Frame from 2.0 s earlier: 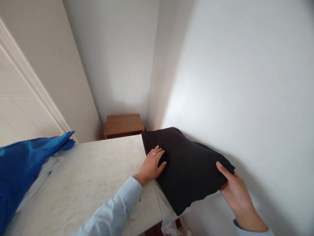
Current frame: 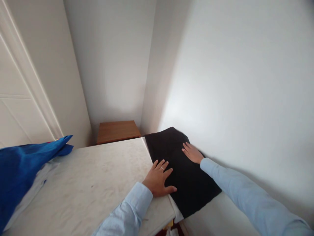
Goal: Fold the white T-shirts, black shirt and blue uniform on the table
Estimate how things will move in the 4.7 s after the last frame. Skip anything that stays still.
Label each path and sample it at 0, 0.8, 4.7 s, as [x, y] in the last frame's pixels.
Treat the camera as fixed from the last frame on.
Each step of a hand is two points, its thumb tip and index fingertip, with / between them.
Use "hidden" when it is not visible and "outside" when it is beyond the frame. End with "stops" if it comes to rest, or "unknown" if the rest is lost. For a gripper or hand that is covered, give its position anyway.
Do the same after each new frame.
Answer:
left hand: [178, 192]/[173, 169] [180, 198]/[174, 169] outside/[92, 226]
right hand: [182, 149]/[183, 144] [166, 136]/[168, 133] unknown

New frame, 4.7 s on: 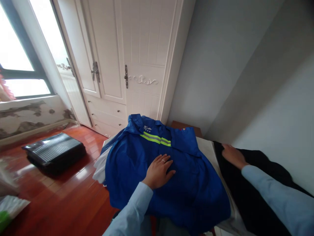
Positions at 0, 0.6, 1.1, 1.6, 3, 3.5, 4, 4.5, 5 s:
blue uniform shirt with reflective stripe: [164, 174] [160, 174] [164, 172] [165, 171] [173, 173] [173, 173] [173, 173] [174, 174] [171, 174]
left hand: [175, 172]/[173, 161] [174, 171]/[173, 161] [183, 192]/[185, 180] [180, 193]/[185, 182] [181, 169]/[179, 159] stops

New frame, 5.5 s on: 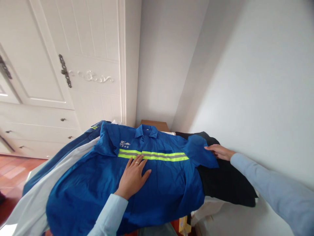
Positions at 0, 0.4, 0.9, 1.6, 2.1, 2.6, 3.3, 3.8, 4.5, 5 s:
blue uniform shirt with reflective stripe: [140, 180] [138, 180] [136, 185] [131, 181] [131, 181] [132, 184] [135, 191] [138, 188] [138, 184] [139, 185]
right hand: [202, 148]/[206, 150] [203, 139]/[203, 139] [178, 173]/[171, 157] [178, 200]/[173, 196] [199, 221]/[196, 220] [179, 218]/[174, 202] outside [180, 167]/[175, 165] [170, 138]/[166, 135] [169, 141]/[164, 136]

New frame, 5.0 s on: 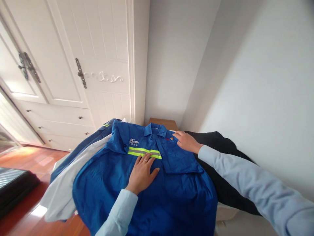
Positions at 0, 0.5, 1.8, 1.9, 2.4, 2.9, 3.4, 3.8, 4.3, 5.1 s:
left hand: [157, 168]/[156, 159] [157, 169]/[156, 159] [155, 167]/[155, 159] [155, 168]/[155, 158] [155, 168]/[155, 159] [157, 167]/[155, 160] [179, 156]/[176, 148] [175, 154]/[173, 148] [173, 153]/[173, 149] [169, 150]/[172, 150]
right hand: [178, 141]/[173, 135] [179, 150]/[178, 144] [180, 150]/[178, 144] [180, 150]/[178, 144] [179, 150]/[178, 144] [179, 149]/[178, 143] [197, 138]/[193, 137] [191, 142]/[190, 141] [191, 153]/[188, 144] [205, 167]/[204, 167]

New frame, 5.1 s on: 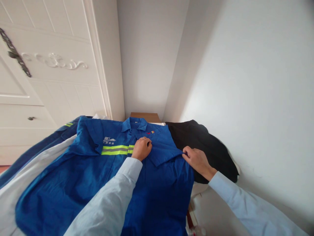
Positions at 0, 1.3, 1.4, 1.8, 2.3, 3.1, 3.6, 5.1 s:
blue uniform shirt with reflective stripe: [120, 180] [136, 182] [136, 182] [136, 182] [136, 184] [139, 181] [137, 180] [114, 182]
left hand: [149, 143]/[152, 143] [162, 149]/[154, 139] [161, 148]/[155, 139] [149, 140]/[149, 140] [97, 147]/[94, 145] [108, 153]/[109, 144] [93, 155]/[92, 146] [81, 154]/[81, 148]
right hand: [183, 154]/[182, 154] [155, 137]/[155, 131] [155, 137]/[155, 131] [155, 137]/[155, 132] [155, 138]/[155, 132] [156, 137]/[156, 132] [156, 137]/[156, 132] [102, 120]/[107, 117]

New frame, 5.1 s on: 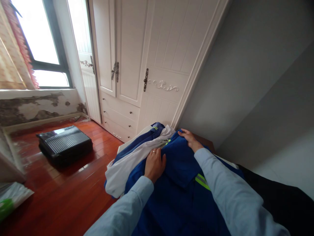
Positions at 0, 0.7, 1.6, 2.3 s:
blue uniform shirt with reflective stripe: [179, 197] [179, 196] [182, 193] [185, 202]
left hand: [164, 155]/[163, 149] [162, 158]/[163, 154] [172, 163]/[172, 158] [170, 162]/[172, 157]
right hand: [176, 132]/[179, 129] [177, 139]/[178, 138] [176, 139]/[175, 139] [181, 159]/[178, 157]

